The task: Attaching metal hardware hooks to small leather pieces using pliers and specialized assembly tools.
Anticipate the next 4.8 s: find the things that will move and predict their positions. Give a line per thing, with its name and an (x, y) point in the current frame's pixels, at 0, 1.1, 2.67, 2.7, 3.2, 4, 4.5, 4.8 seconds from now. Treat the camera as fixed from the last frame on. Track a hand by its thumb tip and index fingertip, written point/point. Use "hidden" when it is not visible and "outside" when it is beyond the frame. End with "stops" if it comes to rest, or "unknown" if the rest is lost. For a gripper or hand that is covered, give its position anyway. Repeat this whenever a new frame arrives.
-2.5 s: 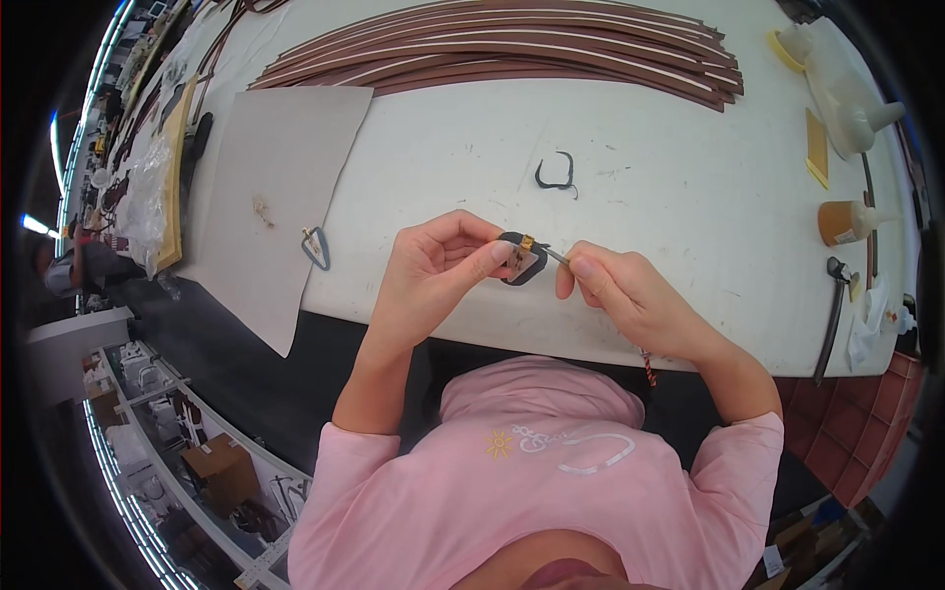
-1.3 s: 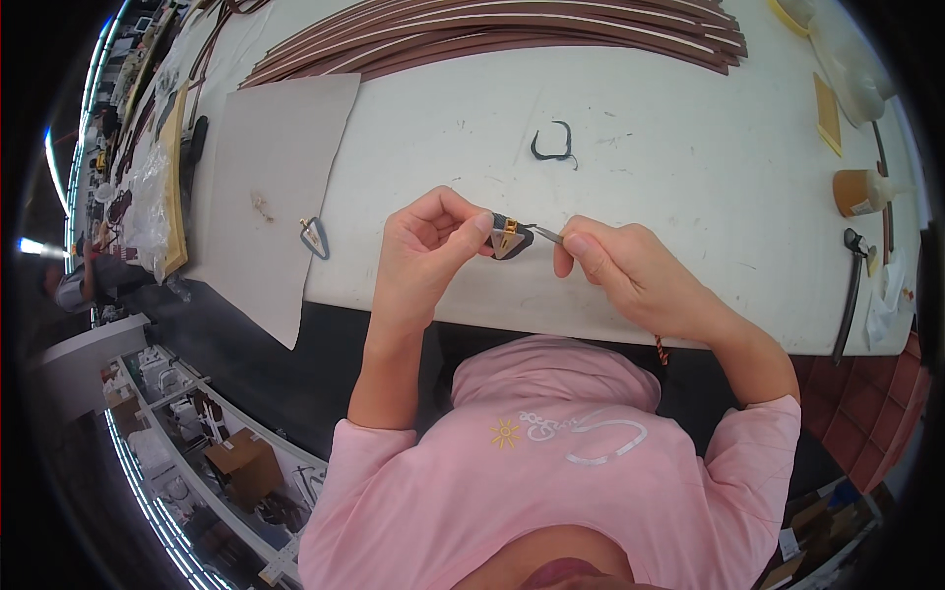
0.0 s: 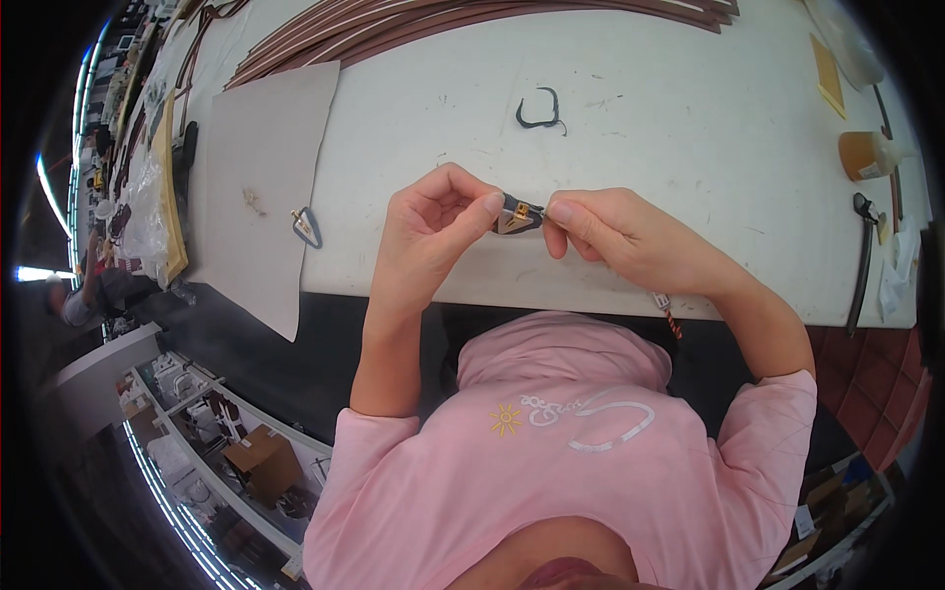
dark triangular leather piece with gold clip: (515, 215) (520, 202) (544, 224) (545, 224) (495, 192) (515, 204) (522, 201) (526, 203)
thread snips with red handle and braided cord: (548, 214) (552, 195) (599, 184) (598, 183) (559, 191) (540, 208) (544, 203) (550, 204)
left hand: (497, 200)/(493, 204) (503, 204)/(510, 188) (524, 230)/(528, 207) (523, 229)/(528, 207) (479, 184)/(477, 185) (492, 194)/(493, 192) (499, 193)/(501, 191) (502, 195)/(505, 193)
right hand: (558, 204)/(572, 255) (564, 188)/(574, 243) (565, 217)/(561, 211) (565, 218)/(561, 212) (586, 177)/(551, 211) (556, 197)/(553, 247) (557, 198)/(553, 238) (559, 199)/(559, 240)

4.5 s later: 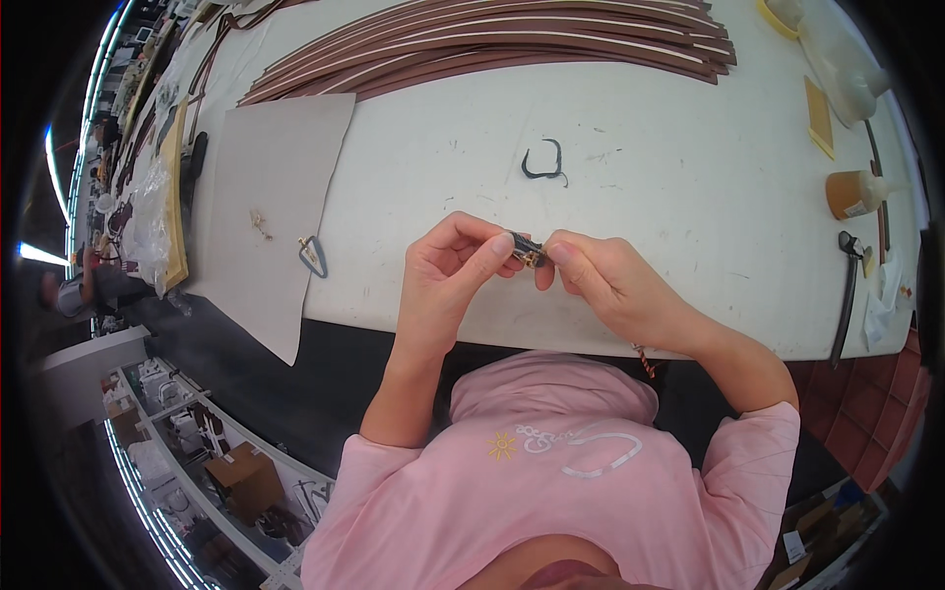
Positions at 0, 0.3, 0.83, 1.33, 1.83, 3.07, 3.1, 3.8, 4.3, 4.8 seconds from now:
dark triangular leather piece with gold clip: (526, 249) (529, 252) (529, 254) (527, 253) (523, 253) (526, 251) (529, 252) (539, 256) (534, 263) (522, 275)
left hand: (505, 241)/(506, 239) (508, 243)/(510, 241) (510, 243)/(512, 244) (519, 257)/(514, 246) (517, 257)/(516, 243) (516, 253)/(510, 241) (519, 254)/(513, 242) (529, 256)/(522, 248) (525, 266)/(520, 258) (517, 282)/(510, 276)

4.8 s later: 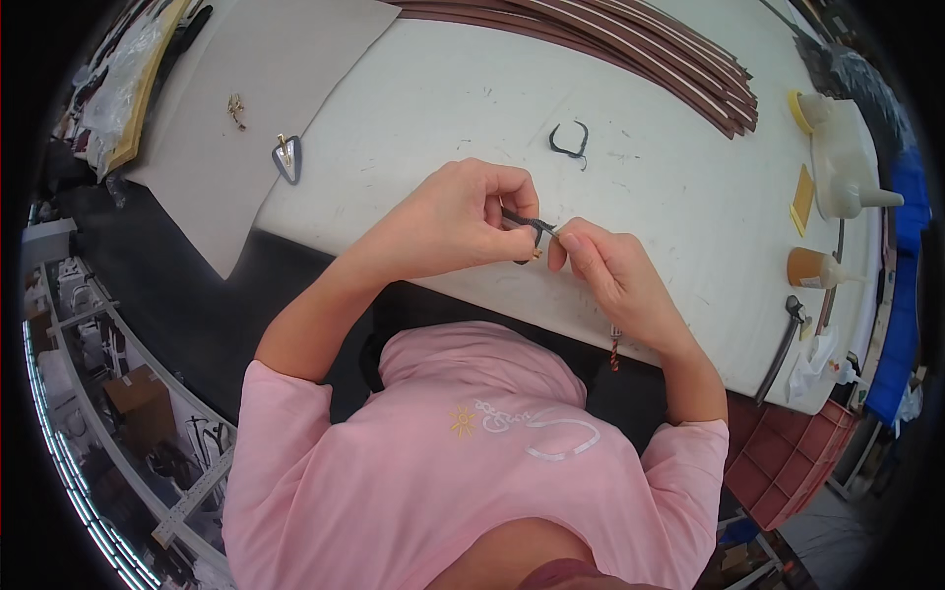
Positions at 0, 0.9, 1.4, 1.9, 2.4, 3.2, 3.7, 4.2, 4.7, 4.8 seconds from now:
dark triangular leather piece with gold clip: (529, 236) (546, 218) (589, 175) (543, 150) (544, 162) (553, 176) (550, 179) stops
thread snips with red handle and braided cord: (557, 235) (604, 218) (658, 201) (644, 187) (583, 197) stops
left hand: (522, 241)/(515, 234) (549, 226)/(552, 206) (562, 173)/(574, 183) (530, 151)/(522, 160) (526, 158)/(535, 160) (541, 177)/(530, 182) (540, 182)/(526, 186) (535, 186)/(518, 188) stops
right hand: (570, 238)/(563, 262) (566, 241)/(564, 228) (618, 201)/(616, 197) (636, 186)/(610, 192) (606, 200)/(566, 229) (611, 195)/(568, 227) (610, 194)/(568, 227) (605, 198)/(570, 235) (607, 200)/(574, 238) (604, 204)/(575, 242)

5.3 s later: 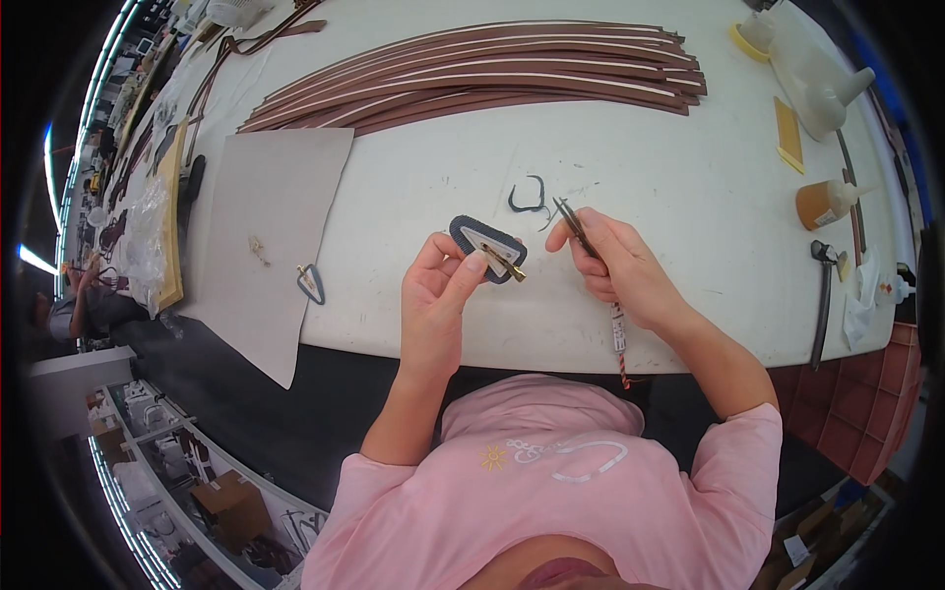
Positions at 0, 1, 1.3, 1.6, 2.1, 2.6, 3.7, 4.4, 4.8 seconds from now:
dark triangular leather piece with gold clip: (489, 248) (511, 247) (509, 248) (506, 247) (505, 250) (490, 244) (499, 243) (515, 257) (510, 262)
thread snips with red handle and braided cord: (576, 229) (552, 239) (549, 241) (549, 238) (545, 242) (578, 234) (579, 185) (565, 226) (548, 240)
left hand: (476, 255)/(473, 258) (498, 258)/(499, 246) (496, 258)/(497, 249) (494, 256)/(498, 248) (493, 261)/(494, 252) (475, 249)/(476, 246) (492, 251)/(490, 254) (506, 260)/(504, 254) (497, 258)/(502, 245)
right hand: (581, 220)/(556, 258) (570, 237)/(557, 276) (569, 237)/(558, 275) (567, 236)/(557, 273) (564, 238)/(551, 277) (577, 221)/(581, 257) (572, 207)/(571, 211) (535, 260)/(542, 255) (525, 265)/(535, 262)

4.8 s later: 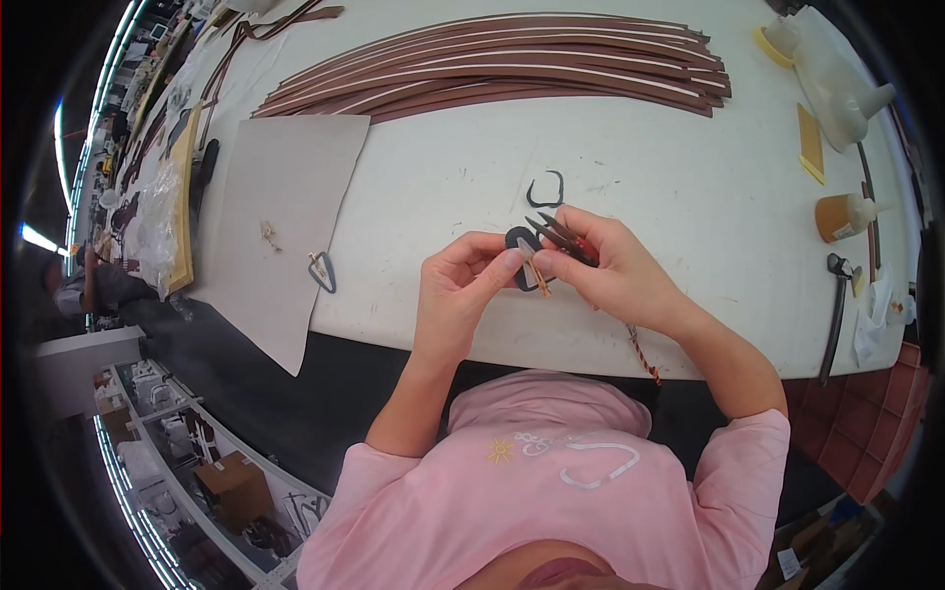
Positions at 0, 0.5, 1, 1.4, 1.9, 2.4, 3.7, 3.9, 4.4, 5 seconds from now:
dark triangular leather piece with gold clip: (526, 260) (526, 263) (532, 258) (529, 254) (529, 253) (527, 254) (520, 264) (506, 271) (501, 273) (522, 281)
thread snips with red handle and braided cord: (565, 239) (545, 245) (548, 242) (544, 239) (547, 240) (545, 239) (540, 247) (541, 244) (521, 257) (531, 254)
left hand: (513, 255)/(518, 242) (510, 250)/(514, 239) (516, 247)/(517, 234) (513, 243)/(514, 228) (513, 242)/(514, 228) (512, 243)/(512, 230) (501, 252)/(502, 236) (486, 253)/(491, 242) (483, 262)/(488, 248) (509, 272)/(512, 254)
right hand: (542, 263)/(551, 261) (555, 238)/(555, 276) (555, 231)/(555, 271) (552, 231)/(554, 268) (553, 231)/(553, 267) (551, 232)/(554, 269) (547, 245)/(553, 267) (557, 237)/(562, 262) (535, 259)/(531, 291) (543, 241)/(542, 287)

